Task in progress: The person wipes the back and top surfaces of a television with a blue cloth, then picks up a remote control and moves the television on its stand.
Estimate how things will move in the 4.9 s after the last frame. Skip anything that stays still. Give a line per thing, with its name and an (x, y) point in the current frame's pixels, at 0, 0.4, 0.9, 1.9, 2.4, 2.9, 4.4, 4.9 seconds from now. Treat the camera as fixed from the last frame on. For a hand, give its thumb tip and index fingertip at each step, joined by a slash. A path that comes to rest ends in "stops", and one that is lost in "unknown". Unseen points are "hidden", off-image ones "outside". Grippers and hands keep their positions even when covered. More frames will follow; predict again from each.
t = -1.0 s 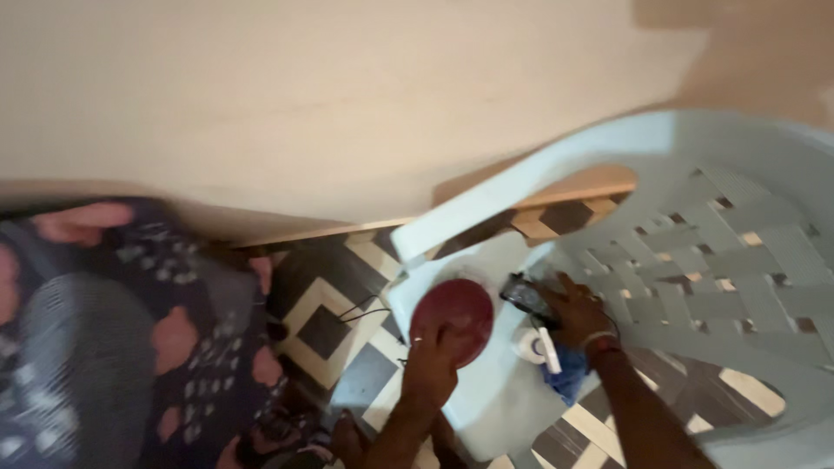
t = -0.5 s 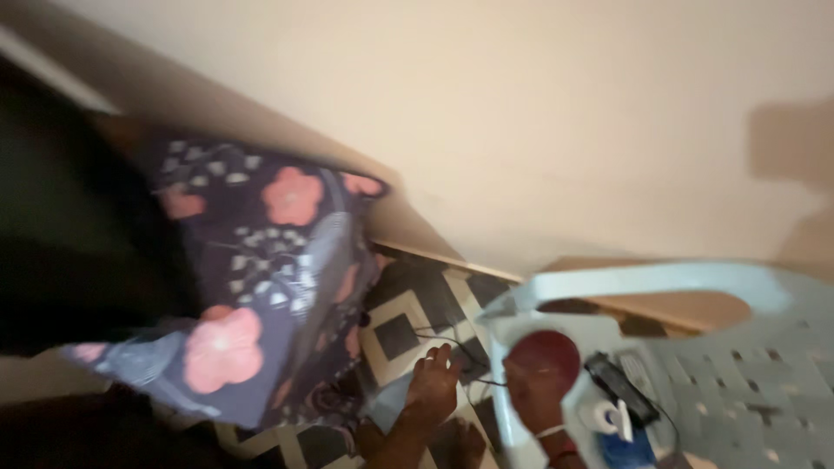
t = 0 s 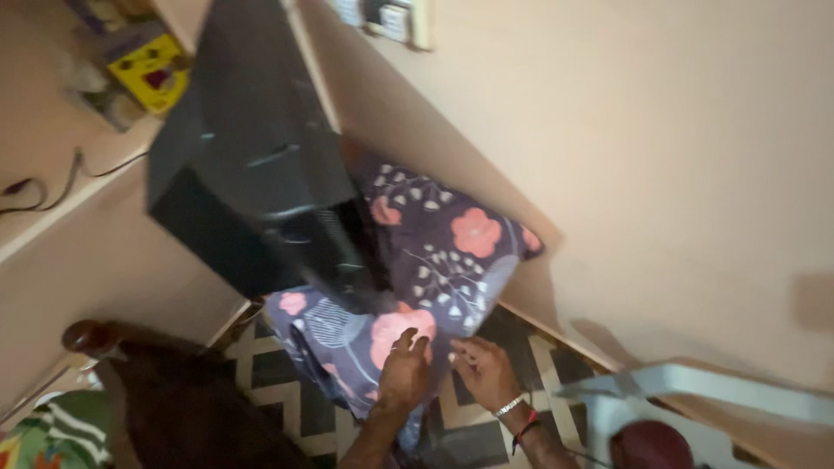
black CRT television: (261, 169) (261, 169) (290, 134) (298, 113) (308, 130) (308, 130) (345, 140) (352, 143)
purple floral cloth: (417, 287) (410, 311) (417, 323) (417, 360) (422, 352) (424, 331) (414, 345) (411, 352)
left hand: (418, 362)/(423, 336) (355, 335)/(359, 314) (290, 310)/(293, 301) (312, 301)/(312, 294) (328, 288)/(325, 276) (308, 287)/(292, 270) (282, 267)/(286, 268) (282, 273)/(284, 276)
right hand: (453, 355)/(452, 339) (305, 303)/(306, 274) (275, 298)/(275, 291) (204, 186)/(198, 175) (342, 256)/(409, 241) (386, 300)/(374, 302) (402, 278)/(378, 257) (364, 274)/(342, 253)

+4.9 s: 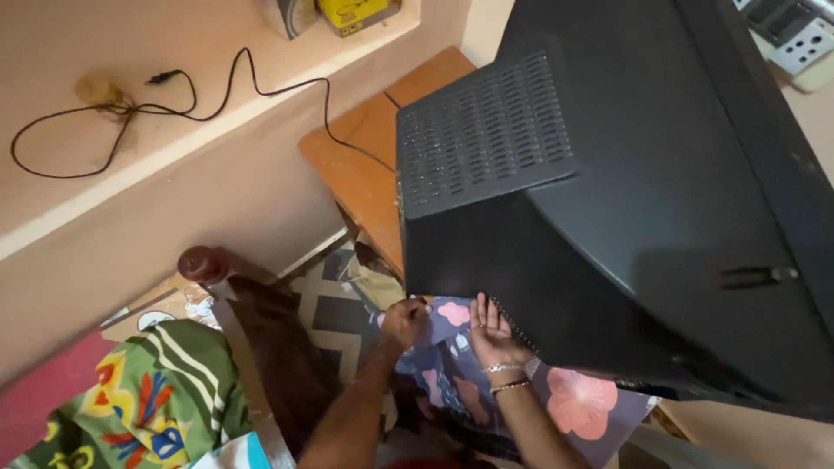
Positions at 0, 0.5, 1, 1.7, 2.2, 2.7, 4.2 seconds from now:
black CRT television: (619, 215) (615, 215) (615, 214) (611, 214) (606, 219) (611, 227) (601, 187)
purple floral cloth: (489, 378) (476, 364) (465, 354) (445, 331) (440, 323) (429, 320) (459, 349)
left hand: (423, 309)/(422, 312) (415, 300)/(420, 295) (398, 293)/(407, 283) (381, 229)/(386, 221) (367, 254)/(353, 232) (355, 216)/(352, 204) (391, 248)/(387, 239)
right hand: (527, 334)/(499, 301) (519, 317)/(512, 293) (520, 315)/(511, 291) (515, 310)/(506, 289) (520, 313)/(508, 290) (520, 316)/(511, 293) (418, 269)/(419, 257)

